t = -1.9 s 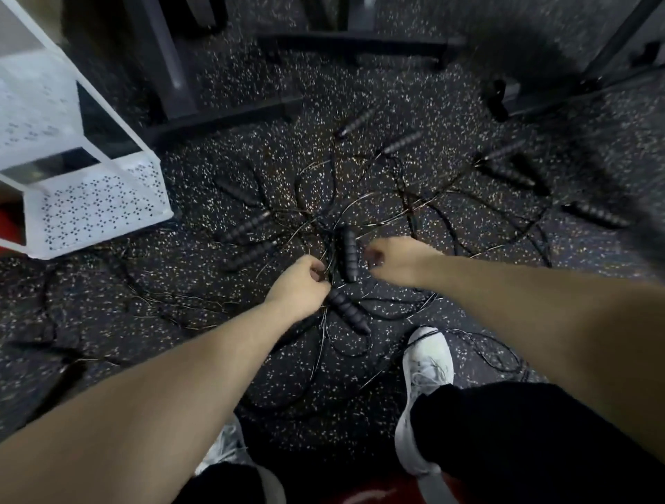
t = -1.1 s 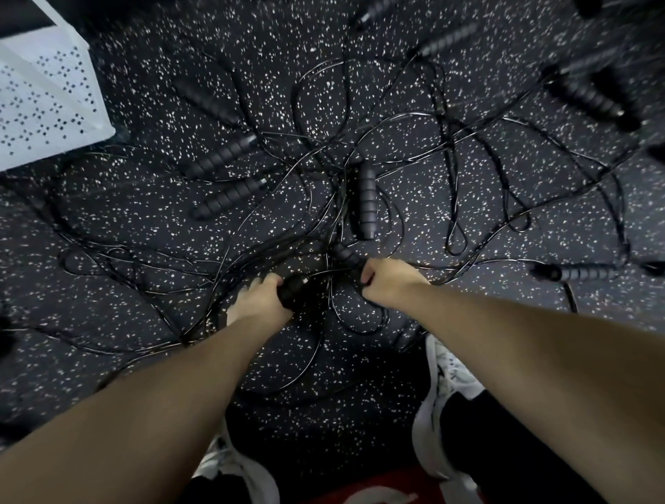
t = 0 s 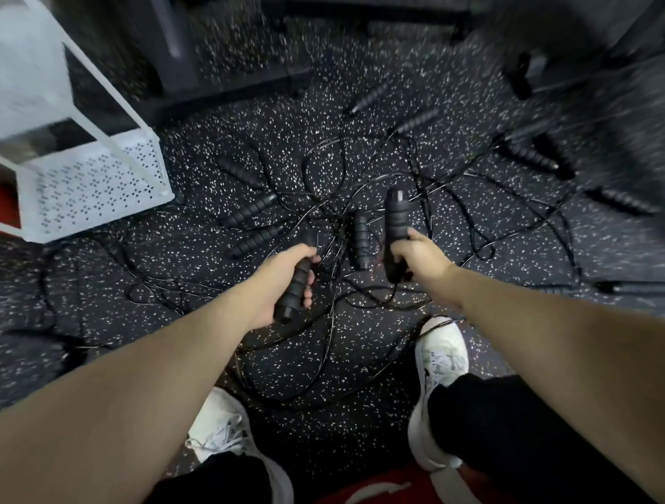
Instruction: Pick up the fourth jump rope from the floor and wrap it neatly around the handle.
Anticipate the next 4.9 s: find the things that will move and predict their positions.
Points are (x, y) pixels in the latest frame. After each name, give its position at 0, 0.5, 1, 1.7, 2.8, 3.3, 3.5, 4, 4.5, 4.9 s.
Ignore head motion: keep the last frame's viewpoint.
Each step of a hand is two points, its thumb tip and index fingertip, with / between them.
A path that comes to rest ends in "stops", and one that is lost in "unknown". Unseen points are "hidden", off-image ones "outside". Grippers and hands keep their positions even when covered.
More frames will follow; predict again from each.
black jump rope with foam handles: (297, 283) (302, 292) (247, 318) (210, 446) outside outside outside outside outside (254, 479)
left hand: (316, 251)/(322, 262) (328, 247)/(341, 243) (259, 230)/(269, 231) (188, 292)/(181, 266) outside outside outside/(302, 439) (337, 493)/(325, 396) outside/(351, 383) (303, 448)/(267, 391)
right hand: (394, 259)/(386, 245) (456, 222)/(441, 202) (464, 261)/(445, 241) (498, 439)/(423, 376) outside/(334, 489) (351, 488)/outside outside/(351, 473) outside/(392, 463) (373, 454)/(401, 423) (376, 446)/(371, 452)

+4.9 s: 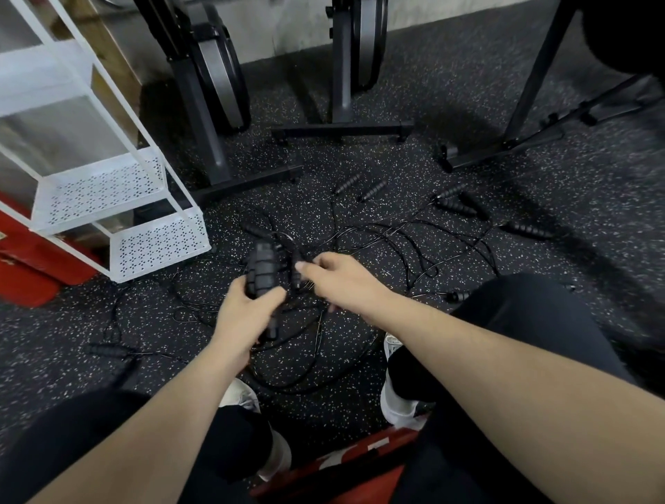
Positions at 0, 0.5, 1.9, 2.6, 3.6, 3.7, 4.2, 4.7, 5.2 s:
black jump rope with foam handles: (264, 283) (237, 299) (244, 280) (270, 283) (303, 338) (297, 342) (290, 299) (284, 290) (279, 288)
left hand: (283, 292)/(269, 278) (242, 279)/(246, 283) (265, 295)/(275, 295) (278, 313)/(307, 292) (300, 360)/(294, 343) (301, 357)/(296, 345) (303, 310)/(295, 298) (288, 300)/(283, 292) (269, 307)/(279, 299)
right hand: (301, 261)/(304, 277) (279, 324)/(281, 346) (308, 299)/(325, 315) (321, 282)/(326, 285) (274, 315)/(299, 316) (271, 320)/(287, 329) (293, 299)/(311, 320) (288, 291)/(316, 318) (309, 306)/(329, 329)

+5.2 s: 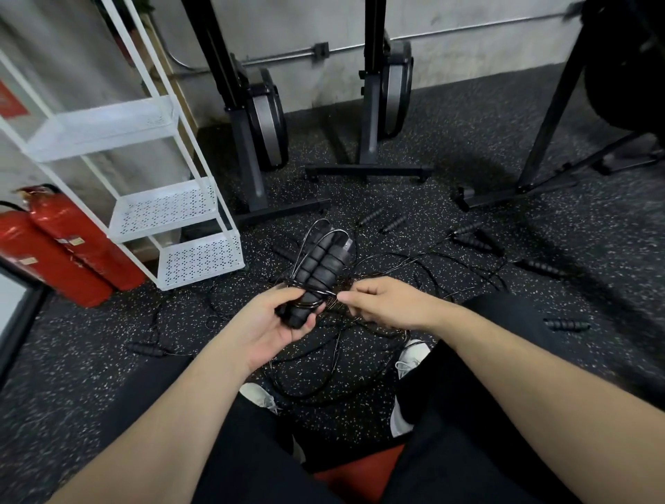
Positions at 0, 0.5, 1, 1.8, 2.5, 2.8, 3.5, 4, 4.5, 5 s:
black jump rope with foam handles: (315, 279) (314, 279) (330, 300) (348, 353) (346, 350) (332, 342) (326, 308) (320, 295) (323, 289) (318, 289)
left hand: (306, 294)/(313, 289) (296, 292)/(308, 291) (312, 308)/(326, 306) (328, 358)/(343, 338) (331, 357)/(335, 323) (319, 350)/(336, 323) (327, 326)/(322, 292) (316, 309)/(317, 290) (318, 306)/(320, 289) (309, 285)/(315, 287)
right hand: (338, 293)/(352, 314) (342, 311)/(359, 332) (342, 315)/(372, 324) (346, 317)/(367, 320) (340, 318)/(358, 319) (335, 322)/(344, 340) (328, 312)/(341, 332) (333, 307)/(333, 308) (336, 305)/(338, 289) (332, 305)/(341, 318)

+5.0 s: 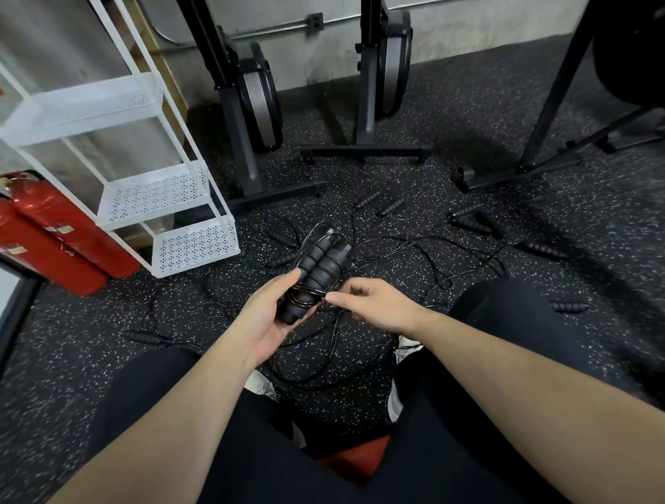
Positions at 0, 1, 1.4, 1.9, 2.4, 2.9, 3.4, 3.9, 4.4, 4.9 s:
black jump rope with foam handles: (312, 277) (308, 286) (336, 346) (334, 340) (323, 314) (313, 297) (312, 297) (306, 293) (293, 285) (305, 303)
left hand: (302, 274)/(309, 275) (296, 279)/(313, 294) (333, 344)/(337, 321) (340, 341)/(331, 328) (327, 305)/(316, 301) (308, 291)/(305, 284) (302, 277)/(327, 289) (304, 273)/(316, 282) (287, 267)/(305, 272) (301, 290)/(319, 300)
right hand: (327, 294)/(336, 306) (345, 283)/(350, 292) (337, 316)/(358, 307) (335, 318)/(340, 317) (330, 300)/(346, 313) (331, 285)/(338, 309) (324, 293)/(339, 316) (326, 320)/(345, 321) (328, 315)/(358, 314) (330, 310)/(357, 321)

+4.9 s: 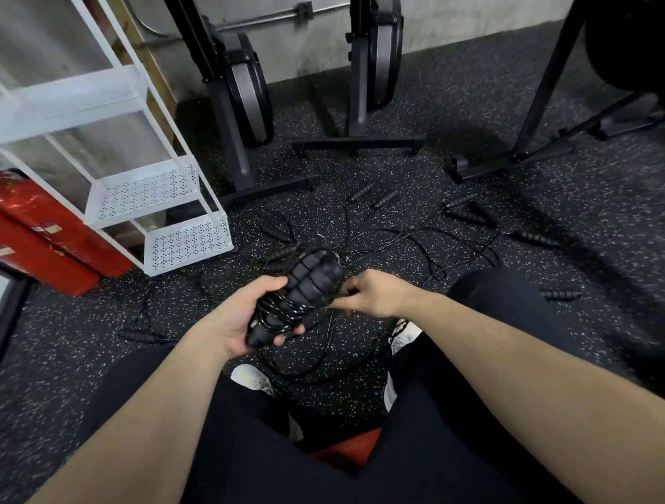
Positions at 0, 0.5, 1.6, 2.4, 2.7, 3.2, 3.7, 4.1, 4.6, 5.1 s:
black jump rope with foam handles: (295, 297) (324, 353) (333, 315) (295, 299) (285, 285) (266, 266) (238, 258) (304, 303) (327, 354) (318, 325)
left hand: (291, 285)/(310, 294) (328, 350)/(342, 333) (331, 330)/(334, 294) (298, 295)/(299, 290) (288, 280)/(289, 276) (248, 249)/(280, 250) (224, 239)/(267, 236) (297, 278)/(325, 297) (345, 335)/(329, 338) (322, 300)/(331, 297)
right hand: (320, 304)/(349, 314) (341, 313)/(348, 299) (342, 297)/(347, 293) (317, 293)/(313, 305) (335, 278)/(347, 298) (347, 265)/(345, 282) (350, 263)/(345, 277) (348, 278)/(353, 287) (329, 279)/(332, 275) (327, 281)/(325, 279)

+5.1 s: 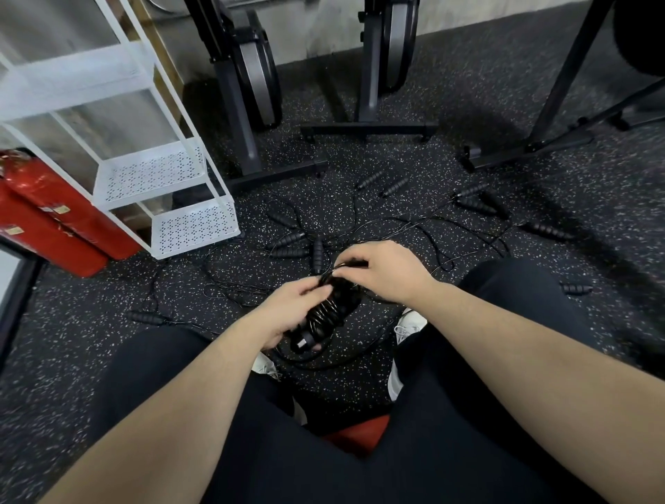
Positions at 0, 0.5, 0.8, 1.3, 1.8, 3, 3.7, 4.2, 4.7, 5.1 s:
black jump rope with foam handles: (326, 312) (311, 278) (303, 276) (301, 278) (274, 264) (335, 320) (322, 294) (320, 278) (325, 271) (325, 278)
left hand: (331, 287)/(339, 284) (303, 258)/(312, 237) (293, 257)/(316, 257) (296, 245)/(323, 263) (270, 244)/(304, 247) (348, 298)/(351, 287) (322, 269)/(334, 281) (318, 247)/(320, 244) (335, 264)/(319, 235) (327, 258)/(319, 237)
right hand: (336, 268)/(334, 266) (346, 254)/(348, 277) (344, 260)/(342, 279) (343, 262)/(350, 284) (353, 266)/(348, 275) (333, 280)/(339, 277) (334, 263)/(333, 264) (337, 255)/(352, 234) (344, 253)/(347, 259) (346, 239)/(347, 232)

